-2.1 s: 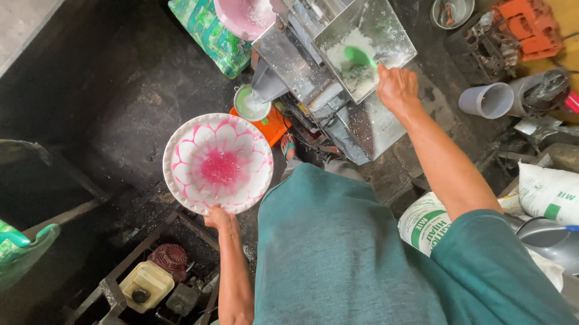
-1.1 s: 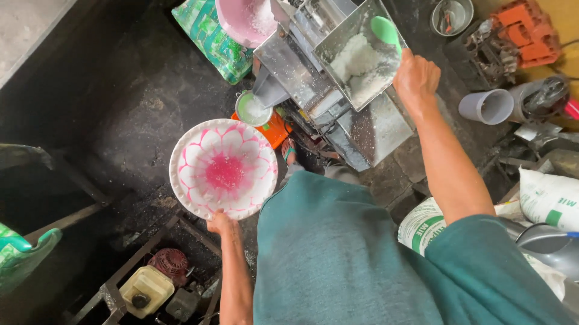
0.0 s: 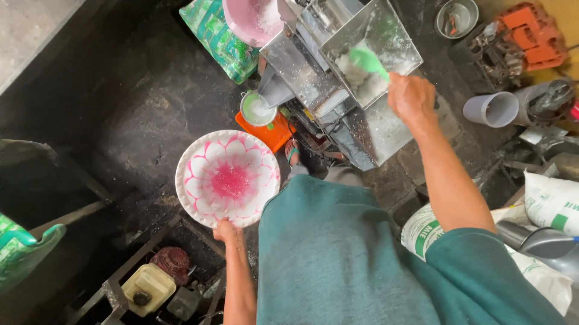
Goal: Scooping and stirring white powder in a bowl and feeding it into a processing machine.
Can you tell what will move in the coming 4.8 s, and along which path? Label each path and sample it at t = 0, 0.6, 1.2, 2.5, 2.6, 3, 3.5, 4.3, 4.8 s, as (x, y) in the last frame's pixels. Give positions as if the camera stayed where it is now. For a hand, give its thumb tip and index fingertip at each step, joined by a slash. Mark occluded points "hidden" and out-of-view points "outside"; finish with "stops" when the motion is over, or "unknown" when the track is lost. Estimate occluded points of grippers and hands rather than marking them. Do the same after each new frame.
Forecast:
white bowl with pink flower pattern: (227, 179) (235, 177) (234, 215) (224, 305) (223, 306) (226, 313) (236, 315) (226, 324) outside
green plastic spoon: (369, 62) (362, 75) (424, 79) (317, 282) (298, 284) (285, 299) (293, 311) stops
left hand: (233, 212)/(220, 220) (235, 211)/(220, 216) (243, 243)/(240, 248) outside outside outside outside outside outside
right hand: (392, 85)/(391, 89) (386, 93)/(384, 91) (428, 122)/(429, 110) (322, 300)/(326, 301) (309, 304)/(311, 301) (295, 320)/(296, 314) outside stops

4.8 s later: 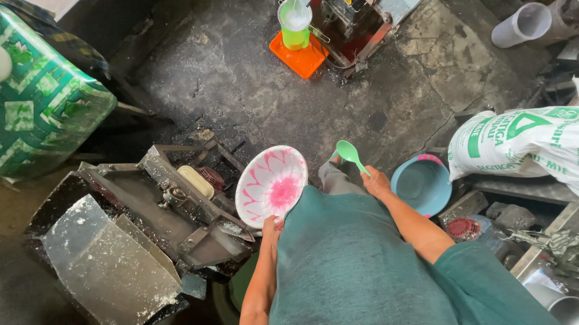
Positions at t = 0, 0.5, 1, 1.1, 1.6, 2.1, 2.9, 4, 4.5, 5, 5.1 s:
white bowl with pink flower pattern: (271, 187) (272, 189) (272, 188) (272, 188) (271, 187) (266, 185) (227, 134) (119, 12) outside outside outside
green plastic spoon: (350, 154) (350, 159) (350, 157) (349, 157) (347, 156) (362, 143) (327, 72) outside outside outside outside
left hand: (279, 212)/(275, 219) (279, 213)/(275, 221) (280, 213)/(276, 221) (281, 213)/(277, 221) (280, 213)/(278, 221) (274, 211)/(272, 219) (238, 154)/(243, 161) (128, 32)/(139, 41) outside (127, 14)/(137, 16) (130, 14)/(139, 18)
right hand: (360, 173)/(361, 171) (361, 176)/(362, 176) (362, 176)/(362, 175) (362, 176)/(362, 175) (359, 174)/(360, 173) (369, 163)/(369, 165) (335, 87)/(338, 91) outside/(290, 4) outside outside outside

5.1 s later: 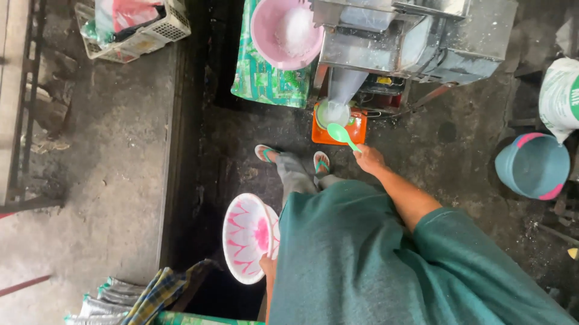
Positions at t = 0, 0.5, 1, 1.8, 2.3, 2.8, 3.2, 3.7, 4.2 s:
white bowl with pink flower pattern: (251, 238) (238, 223) (248, 227) (239, 227) (238, 219) (247, 231) stops
green plastic spoon: (341, 135) (322, 127) (334, 131) (401, 161) (364, 131) (372, 139) (362, 131) (363, 135) (361, 136)
left hand: (263, 253)/(267, 247) (259, 243)/(260, 240) (266, 247)/(270, 254) (259, 246)/(266, 248) (258, 244)/(262, 250) (266, 250)/(269, 265) (261, 248)/(268, 254) (265, 251)/(270, 253) (265, 250)/(270, 259)
right hand: (354, 151)/(356, 150) (338, 140)/(341, 142) (347, 145)/(351, 146) (409, 181)/(409, 184) (375, 152)/(374, 154) (379, 158)/(379, 161) (372, 151)/(372, 154) stops

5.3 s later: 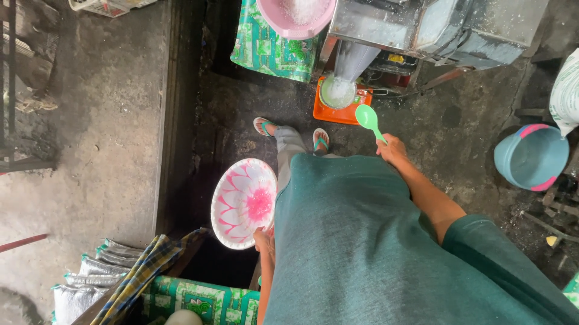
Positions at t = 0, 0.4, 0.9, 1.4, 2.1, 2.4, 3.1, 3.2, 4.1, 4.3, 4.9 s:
white bowl with pink flower pattern: (243, 203) (245, 204) (246, 205) (247, 204) (248, 206) (248, 205) (247, 211) (247, 216) (194, 209) (185, 219) (186, 224)
green plastic spoon: (369, 120) (369, 119) (368, 120) (370, 122) (367, 120) (369, 122) (367, 128) (365, 131) (326, 156) (310, 161) (295, 178)
left hand: (262, 226)/(266, 237) (263, 226)/(266, 237) (265, 226)/(268, 237) (265, 228)/(269, 238) (267, 227)/(270, 235) (265, 225)/(268, 232) (265, 233)/(267, 235) (264, 237)/(266, 237) (206, 237)/(207, 244) (198, 242)/(200, 249) (198, 249)/(202, 255)
right hand: (377, 141)/(376, 143) (377, 141)/(377, 142) (376, 141)/(376, 142) (377, 142)/(377, 144) (376, 140)/(376, 142) (377, 142)/(377, 143) (375, 147)/(374, 149) (374, 150)/(374, 153) (330, 179)/(330, 179) (315, 187)/(316, 185) (302, 201)/(305, 199)

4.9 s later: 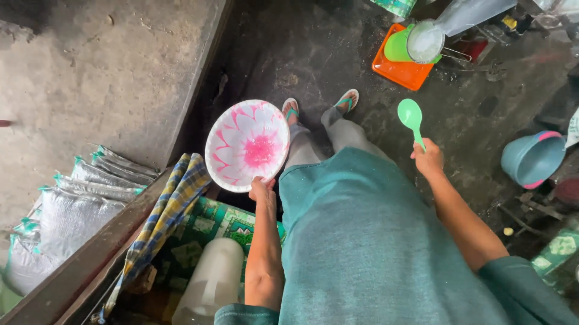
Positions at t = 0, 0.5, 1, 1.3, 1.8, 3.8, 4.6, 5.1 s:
white bowl with pink flower pattern: (248, 145) (243, 143) (246, 119) (254, 124) (246, 145) (268, 171) (267, 139) (214, 41)
green plastic spoon: (412, 118) (396, 100) (398, 152) (405, 140) (398, 135) (386, 34) (417, 56) (386, 32)
left hand: (261, 177)/(259, 185) (256, 176)/(251, 183) (249, 154)/(240, 161) (255, 158)/(246, 165) (254, 177)/(249, 183) (290, 197)/(289, 198) (291, 161)/(291, 168) (228, 77)/(225, 92)
right hand: (415, 144)/(414, 143) (400, 129)/(395, 130) (392, 170)/(389, 172) (398, 161)/(395, 162) (397, 157)/(394, 161) (392, 53)/(391, 60) (423, 73)/(420, 84) (392, 57)/(390, 59)

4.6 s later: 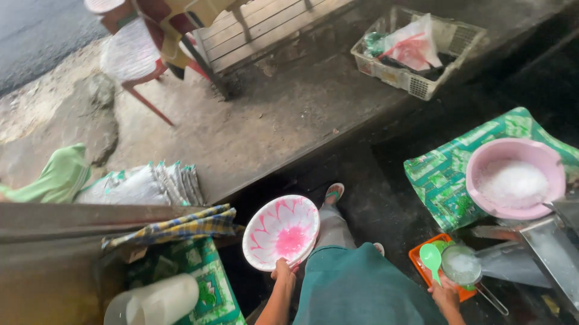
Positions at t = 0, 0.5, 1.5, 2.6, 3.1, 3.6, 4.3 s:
white bowl with pink flower pattern: (281, 233) (295, 159) (308, 165) (346, 186) (335, 170) (434, 246) outside
green plastic spoon: (432, 261) (410, 225) (375, 292) (313, 321) (331, 315) (422, 304) outside
left hand: (284, 261)/(282, 268) (287, 180)/(280, 187) (290, 179)/(282, 181) (312, 192)/(304, 181) (306, 181)/(295, 169) (398, 219)/(404, 211) outside
right hand: (431, 278)/(427, 287) (405, 245)/(404, 246) (358, 304)/(357, 302) (297, 318)/(300, 317) (317, 319)/(315, 317) (400, 321)/(407, 320) outside

